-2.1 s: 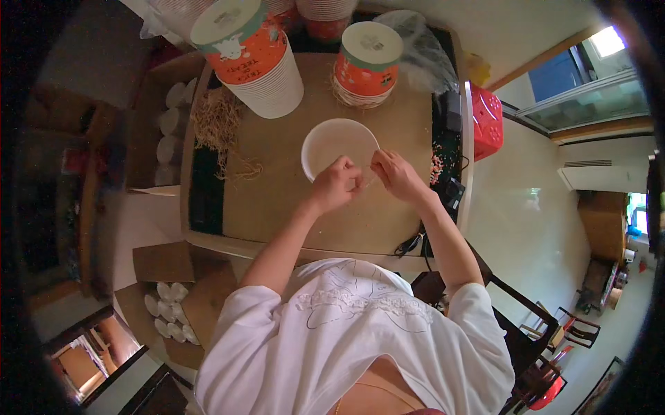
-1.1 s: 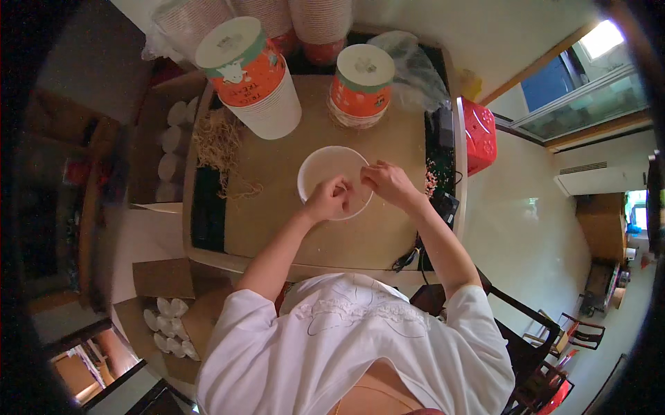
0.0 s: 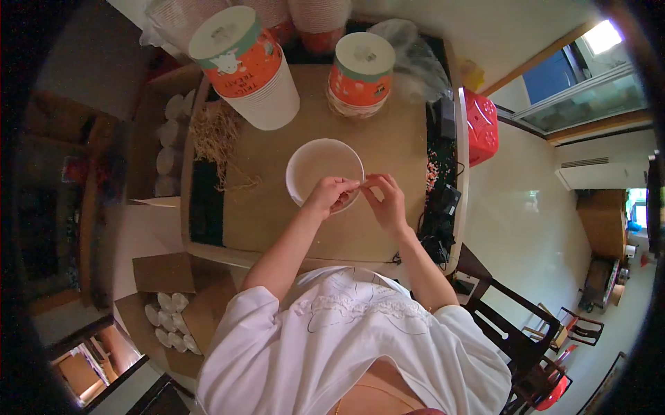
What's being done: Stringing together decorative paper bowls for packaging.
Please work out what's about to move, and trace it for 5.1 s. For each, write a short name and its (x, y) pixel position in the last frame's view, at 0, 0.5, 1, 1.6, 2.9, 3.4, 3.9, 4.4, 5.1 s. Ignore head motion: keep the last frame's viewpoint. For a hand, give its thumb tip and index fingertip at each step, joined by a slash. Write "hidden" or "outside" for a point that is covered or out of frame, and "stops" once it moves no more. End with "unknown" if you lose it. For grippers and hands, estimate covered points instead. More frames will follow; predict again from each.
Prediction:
orange paper bowl with white inside: (325, 175) (325, 178) (323, 179) (323, 179) (319, 179) (318, 189) (324, 185) (330, 198) (331, 186)
piece of tan twine: (361, 184) (355, 183) (353, 186) (353, 186) (349, 188) (343, 195) (346, 198) (347, 196) (354, 192)
left hand: (355, 183)/(355, 187) (352, 181)/(350, 186) (348, 188)/(351, 188) (349, 188)/(351, 187) (344, 185)/(345, 187) (343, 188)/(342, 193) (340, 190)/(337, 194) (344, 192)/(340, 196) (348, 192)/(346, 196)
right hand: (365, 191)/(367, 187) (361, 192)/(361, 184) (359, 192)/(359, 185) (356, 190)/(358, 188) (355, 193)/(357, 188) (350, 199)/(350, 194) (353, 201)/(354, 195) (354, 202)/(352, 198) (362, 198)/(361, 192)

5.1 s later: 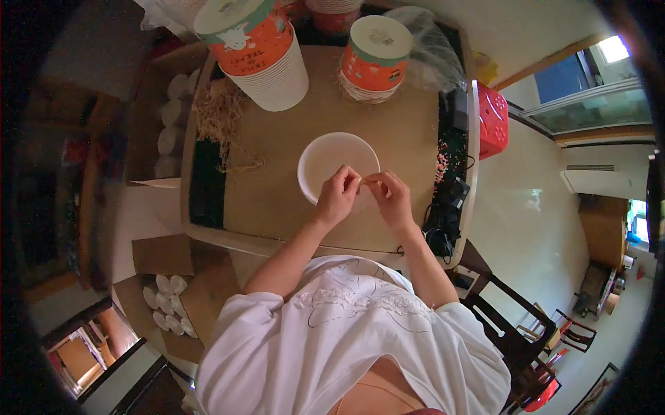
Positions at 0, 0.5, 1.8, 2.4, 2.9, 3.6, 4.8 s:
orange paper bowl with white inside: (339, 171) (337, 171) (352, 168) (378, 159) stops
piece of tan twine: (363, 179) (369, 182) (321, 203) (354, 193) (360, 202) (373, 210) (371, 209)
left hand: (357, 178)/(354, 183) (361, 179)/(358, 179) (311, 206)/(308, 205) (352, 214)/(354, 216) (358, 225)/(359, 227) (365, 203)/(368, 197) (366, 216)/(362, 219)
right hand: (371, 186)/(370, 180) (370, 188)/(370, 182) (377, 136)/(368, 126) (375, 207)/(366, 193) (406, 206)/(403, 198) (379, 223)/(382, 219) (371, 223)/(373, 222)

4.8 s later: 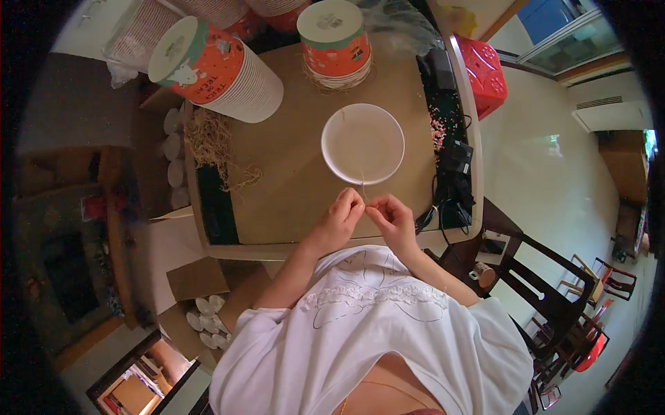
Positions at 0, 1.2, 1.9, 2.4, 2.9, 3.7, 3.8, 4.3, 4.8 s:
orange paper bowl with white inside: (363, 144) (346, 152) (346, 149) (341, 161) (344, 158) (356, 139) (357, 138) (353, 145) (349, 158)
piece of tan twine: (365, 196) (375, 163) (373, 171) (368, 189) (369, 168) (369, 177) (370, 176) (369, 175) (370, 184)
left hand: (361, 205)/(358, 208) (363, 176)/(368, 157) (361, 187)/(373, 166) (366, 177)/(365, 175) (371, 172)/(363, 169) (370, 187)/(364, 182) (370, 182)/(364, 180) (348, 190)/(343, 190) (310, 165)/(300, 153)
right hand: (368, 210)/(370, 208) (379, 166)/(380, 164) (376, 173)/(381, 171) (375, 191)/(376, 187) (371, 170)/(373, 168) (374, 163)/(378, 163) (375, 162)/(378, 162) (373, 164)/(376, 164) (373, 177)/(375, 175)

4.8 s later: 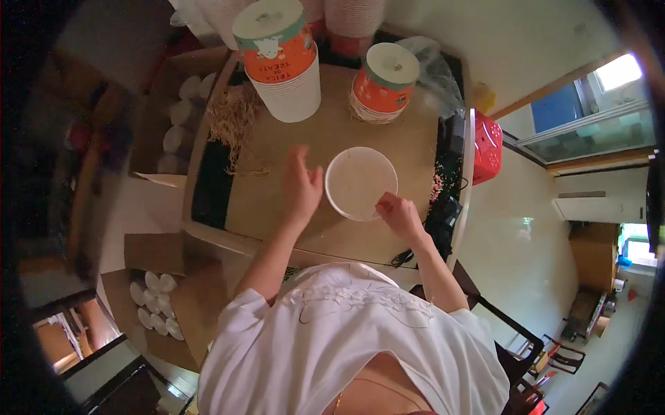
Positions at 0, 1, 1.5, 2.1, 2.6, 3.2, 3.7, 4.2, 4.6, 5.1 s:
left hand: (330, 178)/(325, 164) (369, 215)/(366, 214) (376, 215)/(373, 211) (378, 199)/(377, 206) (375, 200)/(377, 203) (372, 205)/(374, 206) (374, 205)/(377, 206) (372, 202)/(374, 203) stops

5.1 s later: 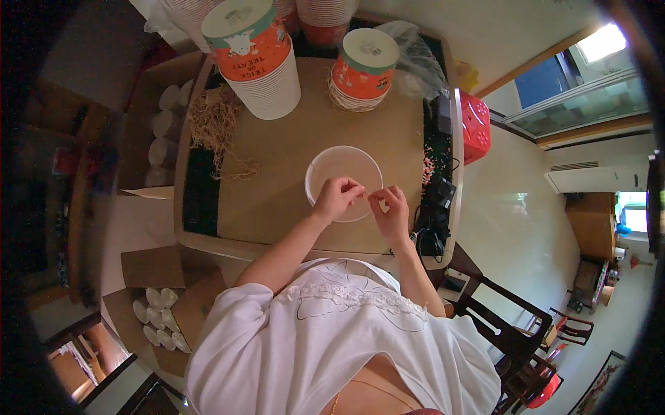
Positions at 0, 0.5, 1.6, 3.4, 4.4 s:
orange paper bowl with white inside: (343, 184) (339, 181) (342, 205) (361, 52) (361, 52)
piece of tan twine: (368, 196) (367, 193) (381, 188) hidden hidden
orange paper bowl with white inside: (246, 37) (246, 37) (246, 37) (242, 34) outside
left hand: (361, 187)/(360, 191) (359, 183)/(358, 186) (325, 189)/(325, 177) (257, 45)/(257, 23) unknown
right hand: (372, 200)/(375, 198) (371, 197)/(373, 195) (383, 189)/(384, 182) (526, 276)/(512, 291) (480, 183)/(482, 122)

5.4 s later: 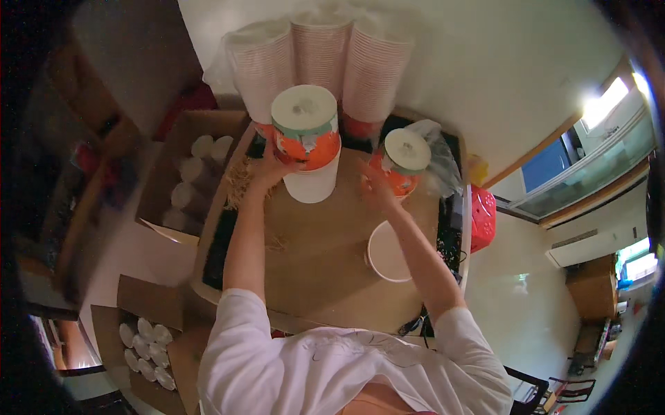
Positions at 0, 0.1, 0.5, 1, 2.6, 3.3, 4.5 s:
orange paper bowl with white inside: (306, 127) (308, 126) (299, 89) (294, 206) (335, 217) stops
orange paper bowl with white inside: hidden hidden hidden hidden (326, 285) (378, 319) (380, 301)
orange paper bowl with white inside: hidden hidden (306, 150) (347, 240) (367, 282) (418, 317) (449, 285)
left hand: (304, 166)/(276, 132) (302, 162)/(275, 133) (292, 127)/(266, 98) (245, 216)/(240, 184) (300, 266)/(298, 236) (285, 271)/(282, 261) (262, 245)/(261, 240)
right hand: (361, 180)/(362, 164) (338, 181)/(341, 154) (333, 162)/(339, 124) (380, 188)/(375, 176) (394, 247)/(400, 243) (446, 293)/(448, 296) (476, 285)/(474, 288)

